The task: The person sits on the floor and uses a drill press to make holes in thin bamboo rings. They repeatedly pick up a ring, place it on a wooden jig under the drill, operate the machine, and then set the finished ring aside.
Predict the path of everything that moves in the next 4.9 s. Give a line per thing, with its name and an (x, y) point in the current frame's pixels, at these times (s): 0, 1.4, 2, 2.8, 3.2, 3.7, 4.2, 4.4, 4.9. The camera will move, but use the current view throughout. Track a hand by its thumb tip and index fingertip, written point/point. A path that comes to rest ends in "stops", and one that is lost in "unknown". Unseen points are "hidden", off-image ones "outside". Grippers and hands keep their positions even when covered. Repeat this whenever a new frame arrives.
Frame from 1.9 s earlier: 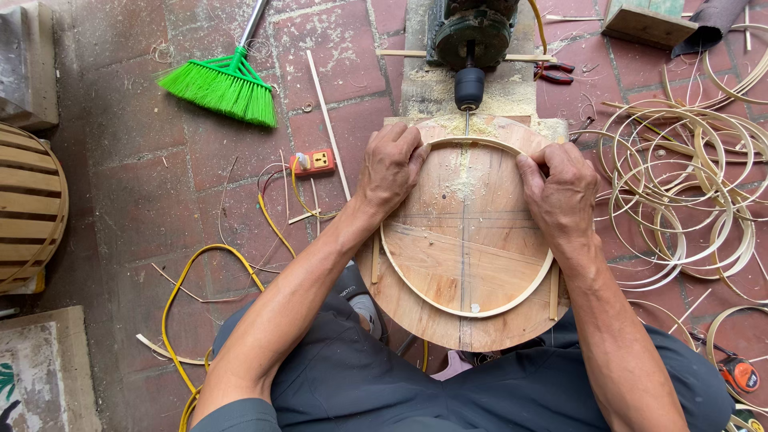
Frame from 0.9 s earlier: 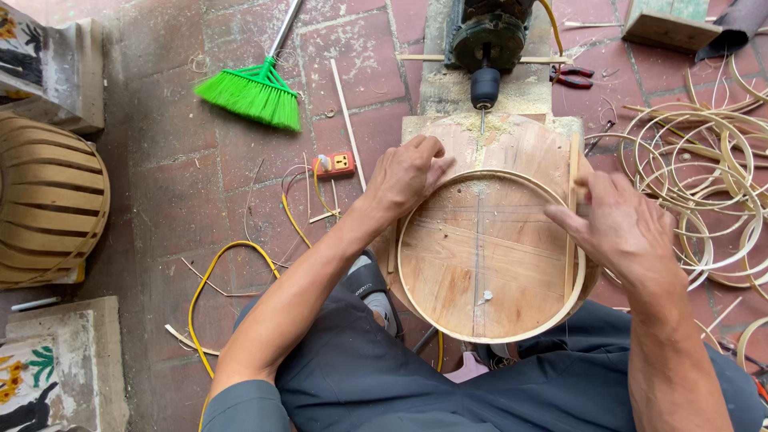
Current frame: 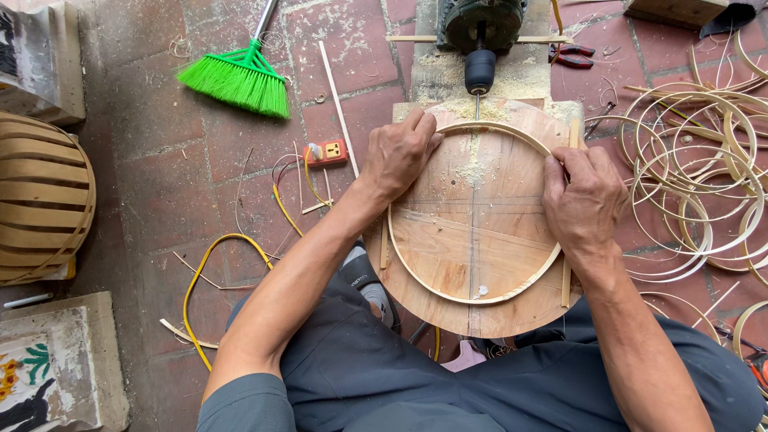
left hand: (440, 138)/(425, 133) (447, 134)/(431, 132) (414, 154)/(407, 148) (421, 148)/(410, 138) (421, 146)/(408, 140) (431, 141)/(417, 135) (441, 138)/(427, 126) (450, 131)/(433, 127) (452, 126)/(435, 124)
right hand: (548, 161)/(556, 160) (547, 161)/(560, 172) (542, 203)/(566, 185) (553, 190)/(565, 173) (554, 177)/(560, 176) (555, 175)/(568, 184) (547, 174)/(558, 183) (551, 174)/(562, 185) (554, 170)/(564, 183)

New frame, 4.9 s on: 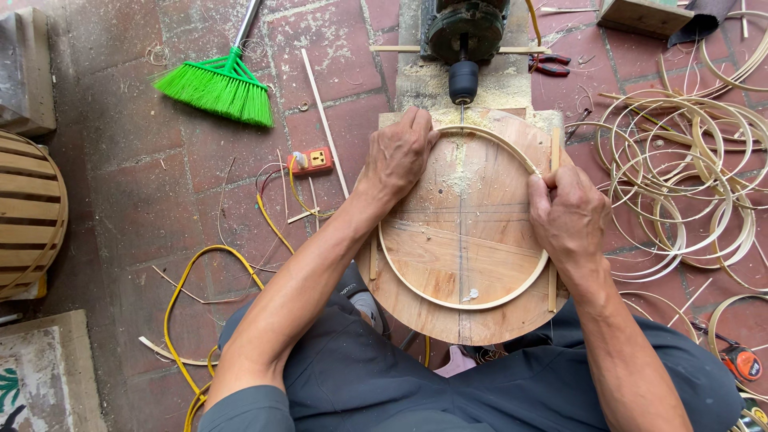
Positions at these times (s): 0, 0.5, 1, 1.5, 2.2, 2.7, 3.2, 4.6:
thin bamboo ring: (464, 217) (439, 238) (453, 226) (682, 201) (682, 201) (682, 201) hidden hidden
thin bamboo ring: hidden hidden hidden hidden hidden (658, 423) hidden (464, 225)
left hand: (437, 133)/(420, 131) (413, 151)/(401, 150) (406, 155)/(406, 141) (387, 176)/(395, 132) (325, 156)/(329, 146) (301, 151)/(305, 149) (349, 117)/(358, 114) (431, 147)/(421, 146)
right hand: (537, 175)/(547, 188) (590, 218)/(572, 216) (563, 254)/(581, 215) (707, 302)/(730, 301) (662, 375)/(670, 381) (650, 371)/(647, 371) unknown

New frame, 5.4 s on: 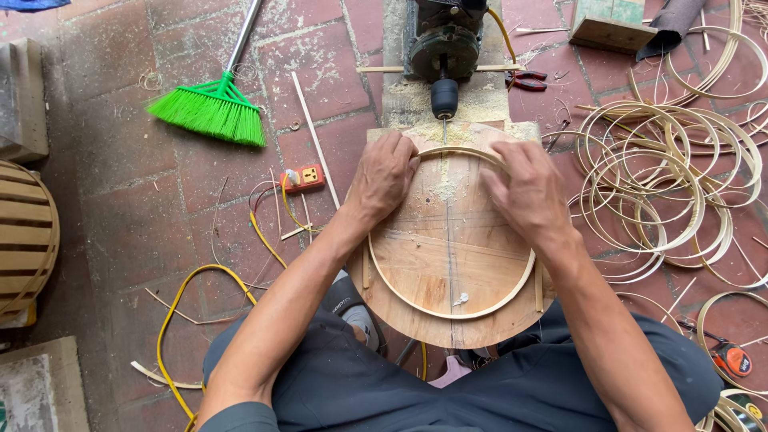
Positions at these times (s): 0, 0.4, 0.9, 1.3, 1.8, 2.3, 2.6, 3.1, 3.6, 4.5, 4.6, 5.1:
left hand: (416, 161)/(409, 156) (422, 157)/(414, 153) (424, 154)/(416, 151) (425, 152)/(417, 150) (424, 144)/(417, 144) (395, 184)/(385, 175) (422, 165)/(406, 161) (408, 159)/(392, 154) (402, 161)/(386, 159) (408, 156)/(396, 157) stops
right hand: (492, 173)/(502, 158) (482, 161)/(496, 163) (483, 158)/(495, 161) (484, 156)/(497, 160) (480, 153)/(493, 150) (509, 186)/(510, 181) (483, 168)/(488, 156) (485, 163)/(494, 157) (489, 166)/(501, 172) (495, 166)/(507, 173) stops

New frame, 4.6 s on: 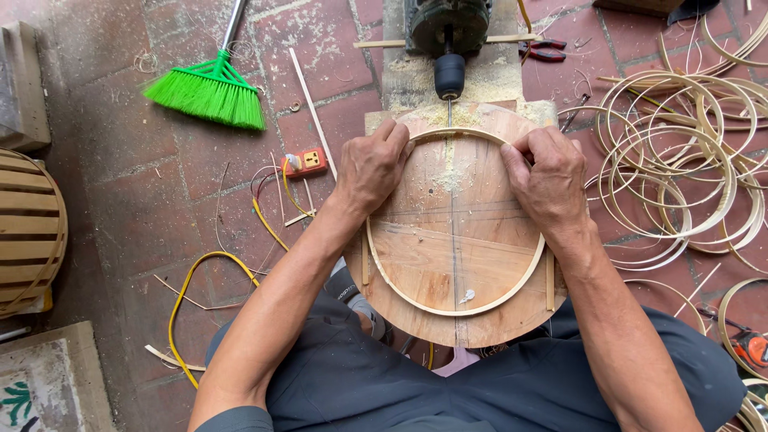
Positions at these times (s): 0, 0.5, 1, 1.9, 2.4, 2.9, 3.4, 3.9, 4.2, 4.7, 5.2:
thin bamboo ring: (456, 221) (457, 213) (473, 194) (464, 219) (457, 215) (457, 216) (455, 219) (456, 220) (458, 219) (455, 219) (485, 239)
left hand: (413, 140)/(398, 141) (411, 134)/(399, 138) (402, 171)/(374, 160) (435, 141)/(414, 137) (412, 142)/(398, 139) (409, 145)/(395, 143) (408, 145)/(395, 145) (408, 144)/(395, 146) (410, 143)/(397, 146) (403, 144)/(392, 142) (441, 149)/(434, 147)
right hand: (506, 147)/(520, 155) (506, 143)/(520, 149) (544, 188)/(563, 158) (512, 148)/(519, 149) (520, 153)/(529, 161) (510, 151)/(524, 155) (504, 151)/(521, 155) (506, 150)/(521, 154) (507, 148)/(522, 154) (508, 164)/(522, 151) (494, 151)/(504, 144)

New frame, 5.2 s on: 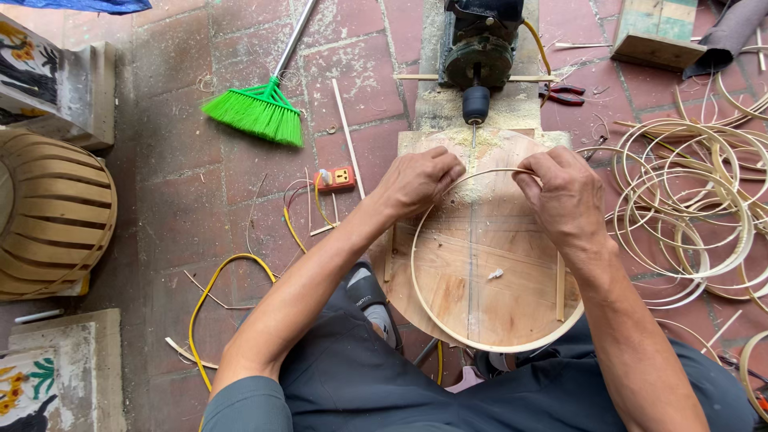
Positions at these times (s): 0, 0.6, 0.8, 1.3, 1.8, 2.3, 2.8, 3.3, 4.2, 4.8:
thin bamboo ring: (500, 259) (471, 243) (469, 243) (474, 241) (474, 244) (472, 243) (473, 245) (469, 236) (482, 248) (473, 241)
left hand: (464, 172)/(457, 170) (445, 170)/(435, 161) (441, 167)/(431, 161) (439, 167)/(428, 163) (439, 168)/(427, 163) (439, 168)/(429, 163) (439, 166)/(428, 163) (440, 160)/(428, 158) (444, 176)/(429, 162) (434, 168)/(420, 167)
right hand: (513, 176)/(522, 171) (534, 191)/(539, 173) (528, 185)/(535, 174) (529, 180)/(541, 178) (534, 190)/(544, 177) (535, 185)/(542, 185) (535, 184)/(543, 186) (532, 179)/(539, 182) (534, 193)/(539, 180) (534, 182)/(540, 177)

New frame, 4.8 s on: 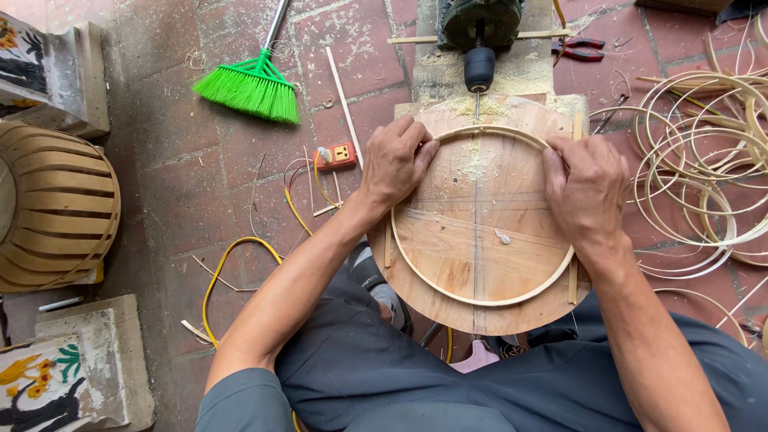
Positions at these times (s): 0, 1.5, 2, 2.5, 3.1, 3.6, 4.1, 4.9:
thin bamboo ring: (482, 215) (722, 161) hidden hidden hidden hidden hidden hidden
thin bamboo ring: hidden hidden (711, 429) (689, 405) (535, 266) (501, 235) (492, 230) (486, 212)
right hand: (546, 153)/(552, 146) (670, 378)/(669, 383) (679, 394)/(747, 398) outside (570, 204)/(577, 161) (554, 159)/(558, 146) (544, 162)/(549, 152) (553, 148)/(557, 145)

